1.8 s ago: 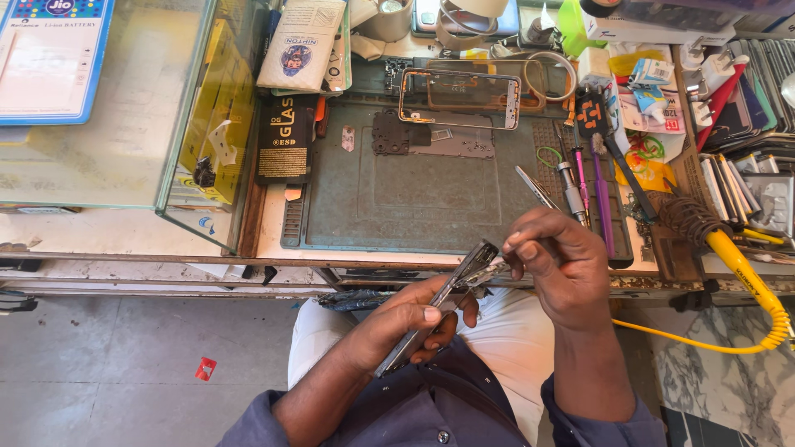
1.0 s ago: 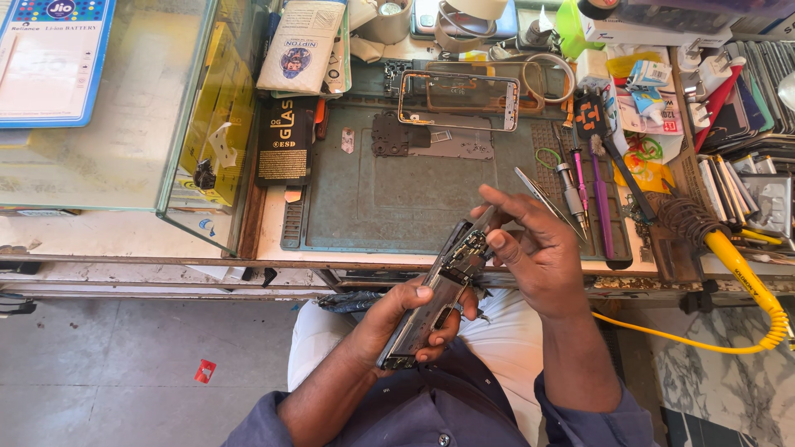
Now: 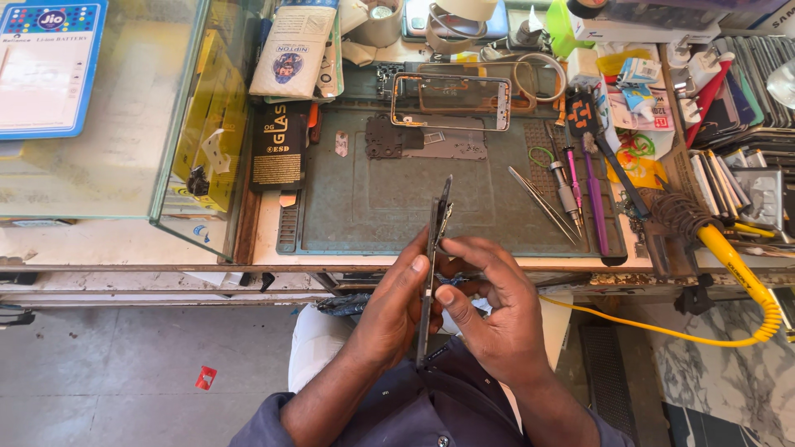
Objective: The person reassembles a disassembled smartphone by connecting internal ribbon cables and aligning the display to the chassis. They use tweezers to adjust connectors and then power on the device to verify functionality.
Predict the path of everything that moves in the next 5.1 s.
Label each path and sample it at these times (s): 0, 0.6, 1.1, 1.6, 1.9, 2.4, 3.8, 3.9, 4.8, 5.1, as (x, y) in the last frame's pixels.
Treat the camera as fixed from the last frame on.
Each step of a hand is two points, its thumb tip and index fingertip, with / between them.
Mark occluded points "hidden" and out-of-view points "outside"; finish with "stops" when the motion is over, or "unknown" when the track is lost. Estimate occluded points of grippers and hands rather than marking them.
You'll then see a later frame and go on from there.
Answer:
smartphone with yellow-orange wallpaper: (431, 279) (437, 263) (439, 245) (443, 230) (447, 221) (451, 214) (469, 205) stops
left hand: (417, 258)/(436, 227) (432, 268)/(405, 212) (424, 281)/(395, 222) (417, 267)/(398, 226) (413, 265)/(409, 227) (419, 262)/(416, 232) (409, 232)/(413, 185) (407, 228)/(412, 184) (408, 260)/(429, 234) (395, 315)/(428, 295)
right hand: (439, 293)/(445, 245) (451, 279)/(462, 231) (455, 229)/(444, 205) (453, 213)/(437, 198) (454, 202)/(436, 188) (456, 198)/(441, 179) (510, 209)/(510, 202) (511, 212)/(512, 204) (540, 211)/(535, 206) (554, 208)/(541, 200)

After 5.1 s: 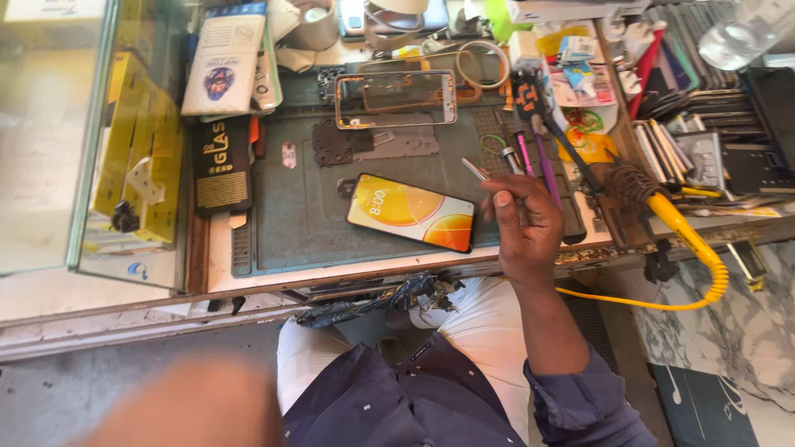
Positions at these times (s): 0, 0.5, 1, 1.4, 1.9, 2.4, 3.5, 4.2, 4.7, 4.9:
left hand: (330, 334)/(357, 310) (342, 220)/(340, 214) (358, 226)/(346, 219) (366, 232)/(344, 216) (360, 230)/(343, 212) (353, 225)/(336, 208) (356, 227)/(334, 205) (356, 230)/(334, 205) (353, 226)/(335, 205) (343, 221)/(332, 203)
right hand: (501, 196)/(489, 188) (488, 205)/(477, 191) (493, 207)/(470, 177) (497, 199)/(492, 179) (498, 196)/(491, 191) (484, 205)/(480, 203) (433, 229)/(405, 219) (447, 219)/(428, 209) (434, 210)/(409, 184) (437, 210)/(430, 181)

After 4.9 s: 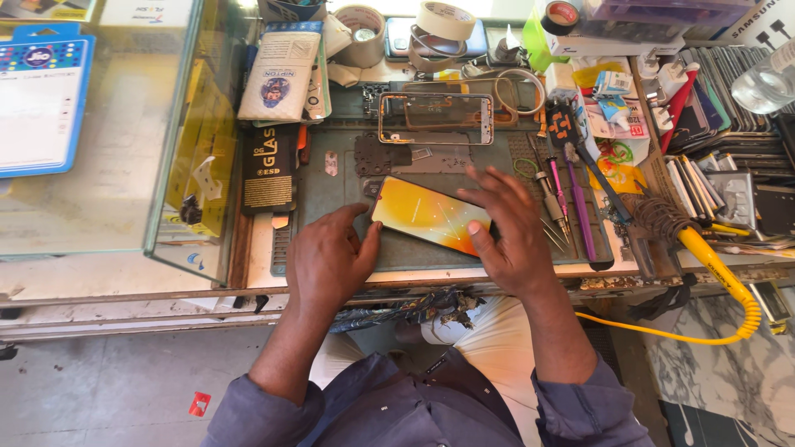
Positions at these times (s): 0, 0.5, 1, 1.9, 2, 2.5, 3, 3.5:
left hand: (376, 226)/(367, 207) (381, 254)/(379, 206) (369, 253)/(354, 204) (366, 224)/(368, 197) (364, 216)/(368, 194) (373, 224)/(384, 206) (380, 227)/(385, 220) (382, 229)/(380, 226)
right hand: (470, 221)/(463, 194) (428, 239)/(410, 218) (489, 236)/(494, 205) (455, 233)/(468, 189) (461, 230)/(471, 191) (502, 230)/(489, 206) (531, 221)/(509, 225) (531, 216)/(508, 224)

